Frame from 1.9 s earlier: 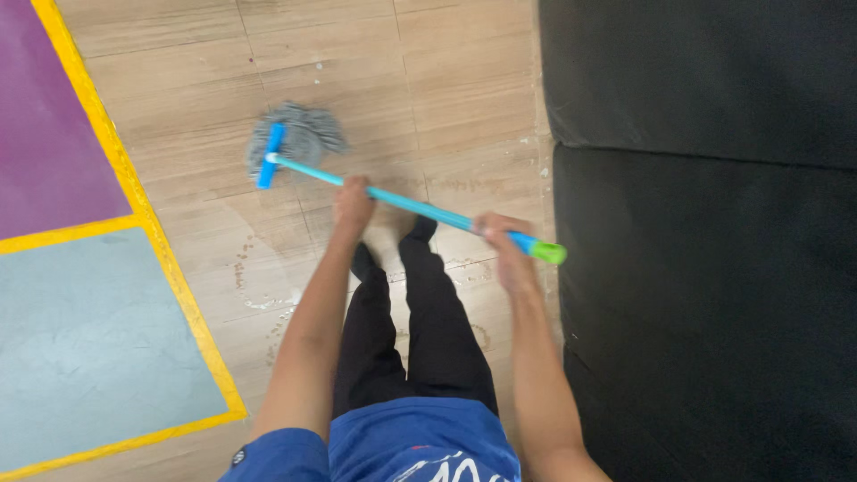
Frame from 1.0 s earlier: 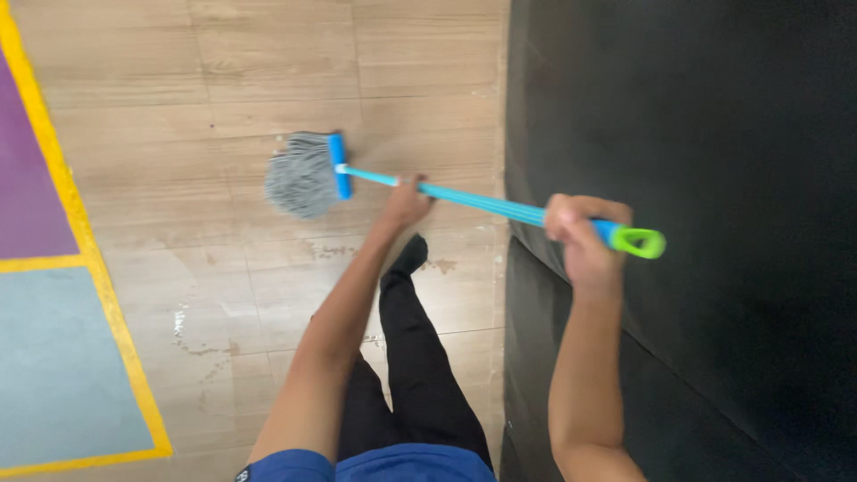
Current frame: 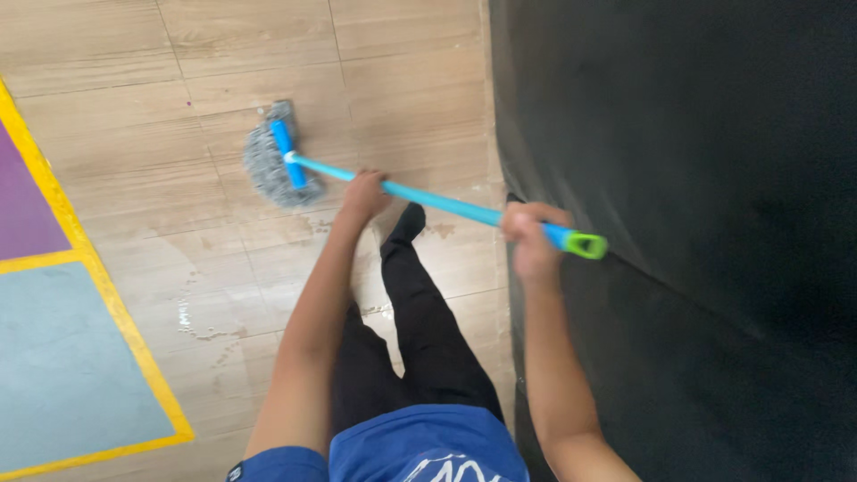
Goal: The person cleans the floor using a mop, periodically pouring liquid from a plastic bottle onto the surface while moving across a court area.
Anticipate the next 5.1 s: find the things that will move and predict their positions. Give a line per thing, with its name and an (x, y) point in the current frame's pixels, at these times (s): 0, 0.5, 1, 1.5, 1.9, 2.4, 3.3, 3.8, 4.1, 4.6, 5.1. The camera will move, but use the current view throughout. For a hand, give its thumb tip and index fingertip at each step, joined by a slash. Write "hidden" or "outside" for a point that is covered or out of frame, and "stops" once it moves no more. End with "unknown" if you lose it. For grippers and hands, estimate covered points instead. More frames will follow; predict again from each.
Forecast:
blue-handled string mop: (359, 179) (221, 266) (255, 279) (467, 264) (520, 273) (386, 298) (340, 276) (512, 120) (545, 75) (518, 199) (409, 310)
left hand: (385, 192)/(385, 182) (261, 270)/(253, 248) (295, 286)/(274, 259) (493, 242)/(487, 244) (530, 257)/(520, 256) (408, 283)/(408, 270) (390, 225)/(377, 218) (512, 108)/(507, 96) (526, 98)/(512, 81) (507, 202)/(505, 187) (426, 303)/(429, 288)
right hand: (521, 222)/(515, 228) (329, 316)/(322, 319) (369, 331)/(370, 327) (620, 343)/(624, 361) (537, 371)/(560, 389) (503, 360)/(499, 368) (401, 264)/(408, 276) (523, 210)/(542, 215) (523, 199)/(548, 202) (480, 274)/(498, 280) (420, 407)/(431, 408)

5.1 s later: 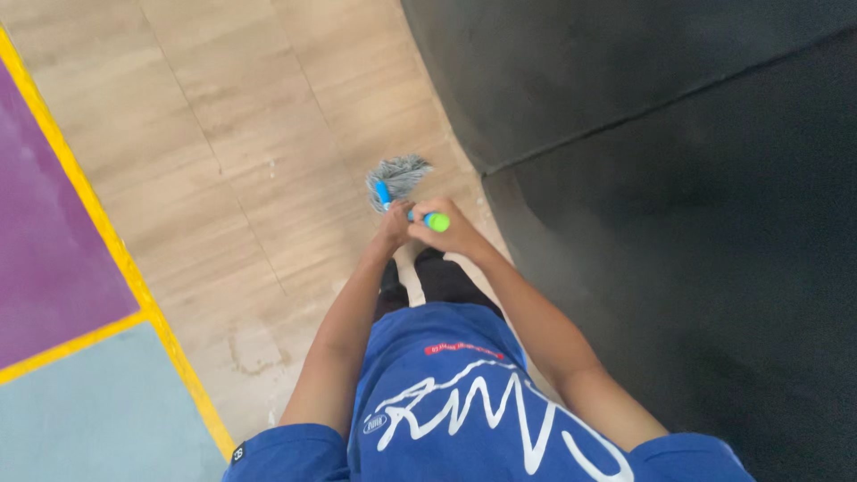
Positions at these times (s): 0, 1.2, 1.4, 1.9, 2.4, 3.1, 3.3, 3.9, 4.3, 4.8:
blue-handled string mop: (399, 201) (453, 244) (473, 248) (334, 321) (215, 379) (356, 330) (412, 325) (353, 373) (232, 428) (174, 445)
left hand: (421, 224)/(420, 213) (480, 248)/(471, 244) (504, 243)/(496, 246) (379, 313)/(378, 308) (263, 375)/(243, 359) (401, 321)/(383, 309) (456, 312)/(446, 304) (405, 348)/(406, 342) (294, 394)/(290, 386) (236, 412)/(227, 398)
right hand: (414, 230)/(423, 230) (537, 261)/(547, 268) (501, 291)/(525, 303) (419, 337)/(435, 352) (292, 392)/(303, 398) (453, 340)/(455, 346) (462, 367)/(470, 377) (389, 422)/(397, 434) (272, 475)/(297, 481) (234, 462)/(245, 468)

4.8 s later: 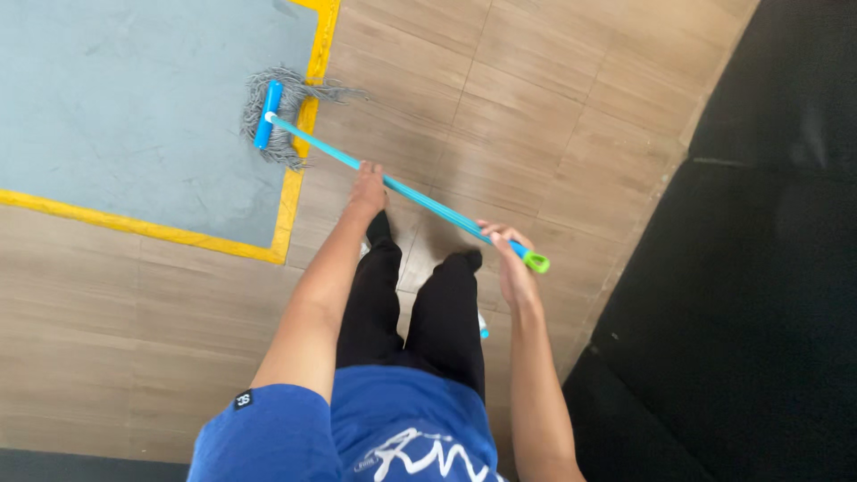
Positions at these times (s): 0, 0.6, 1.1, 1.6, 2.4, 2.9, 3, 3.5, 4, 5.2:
blue-handled string mop: (359, 166) (370, 138) outside outside (354, 71) (339, 216) (347, 224) (465, 247) (572, 310) (349, 302)
left hand: (381, 184)/(381, 164) (406, 148)/(380, 128) outside outside (402, 94)/(396, 83) (374, 222)/(369, 213) (375, 233)/(366, 217) (473, 239)/(461, 240) (568, 308)/(554, 303) (360, 301)/(354, 276)
right hand: (496, 233)/(499, 247) (424, 162)/(466, 168) outside outside (406, 81)/(421, 85) (433, 213)/(437, 230) (460, 228)/(458, 249) (600, 328)/(590, 342) (686, 417)/(683, 422) (454, 391)/(449, 400)

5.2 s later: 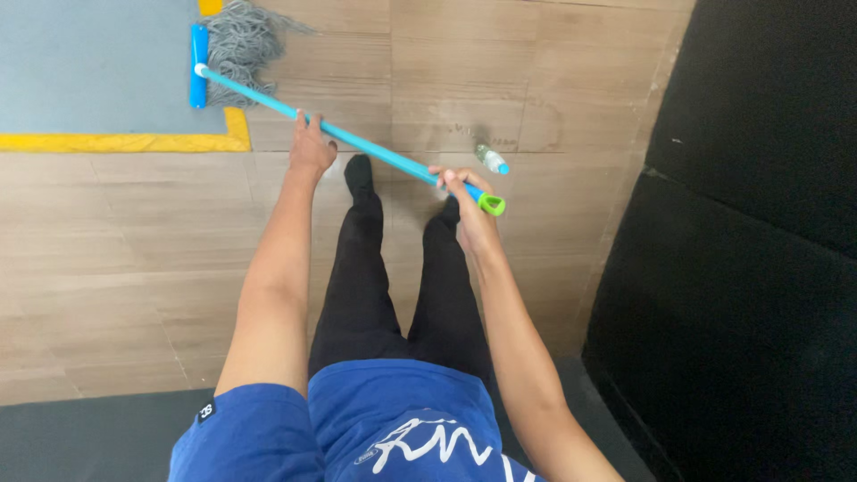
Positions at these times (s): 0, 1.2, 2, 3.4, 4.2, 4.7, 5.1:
blue-handled string mop: (297, 116) (713, 163) (538, 120) outside (565, 108) (635, 99) (817, 40)
left hand: (335, 145)/(318, 115) (695, 175)/(682, 170) (521, 137)/(528, 125) (820, 57)/(791, 62) (549, 120)/(550, 110) (600, 109)/(591, 92) (740, 51)/(733, 39)
right hand: (450, 174)/(448, 190) (816, 250)/(809, 256) (692, 196)/(687, 196) outside (713, 154)/(702, 155) (798, 174)/(801, 192) outside

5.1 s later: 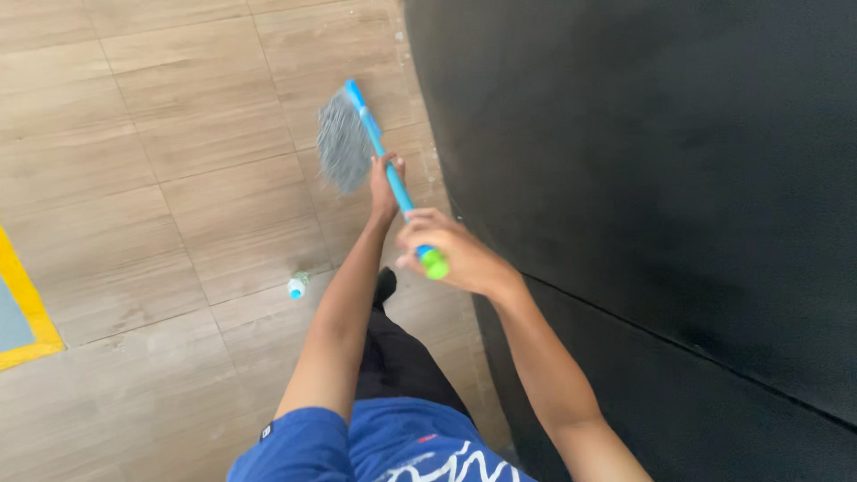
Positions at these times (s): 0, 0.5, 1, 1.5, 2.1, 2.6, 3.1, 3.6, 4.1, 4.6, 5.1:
blue-handled string mop: (380, 154) (390, 157) (391, 92) outside outside outside (368, 59) (362, 154) (366, 165) (331, 192) (121, 276)
left hand: (402, 161)/(393, 154) (411, 175)/(410, 188) (422, 130)/(419, 134) (420, 7)/(410, 3) outside outside (418, 82)/(409, 74) (394, 165)/(393, 151) (397, 174)/(391, 175) (375, 203)/(373, 200) (180, 280)/(171, 261)
right hand: (405, 266)/(410, 255) (436, 257)/(414, 226) (419, 187)/(420, 155) (414, 50)/(415, 29) outside outside (405, 14)/(424, 41) (439, 110)/(439, 136) (473, 139)/(474, 156) (473, 167)/(475, 183) (234, 257)/(233, 263)

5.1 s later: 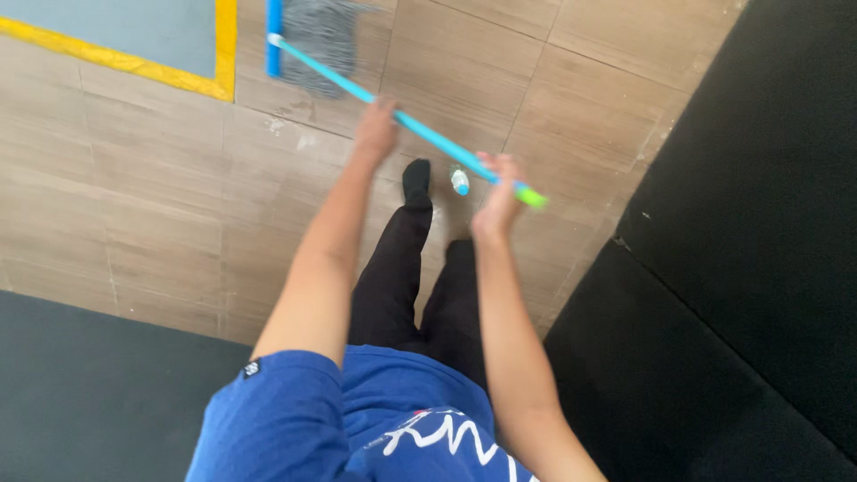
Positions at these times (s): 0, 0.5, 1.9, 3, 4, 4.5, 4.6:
blue-handled string mop: (372, 100) (394, 155) (262, 176) (270, 194) (350, 162) (405, 134) (404, 134)
left hand: (393, 124)/(397, 101) (431, 168)/(413, 145) (321, 174)/(318, 166) (319, 194)/(315, 187) (360, 165)/(347, 168) (399, 146)/(387, 148) (399, 145)/(388, 145)
right hand: (505, 162)/(498, 166) (522, 231)/(514, 247) (337, 236)/(343, 257) (390, 280)/(406, 271) (421, 221)/(447, 229) (436, 187)/(459, 192) (439, 183)/(461, 188)

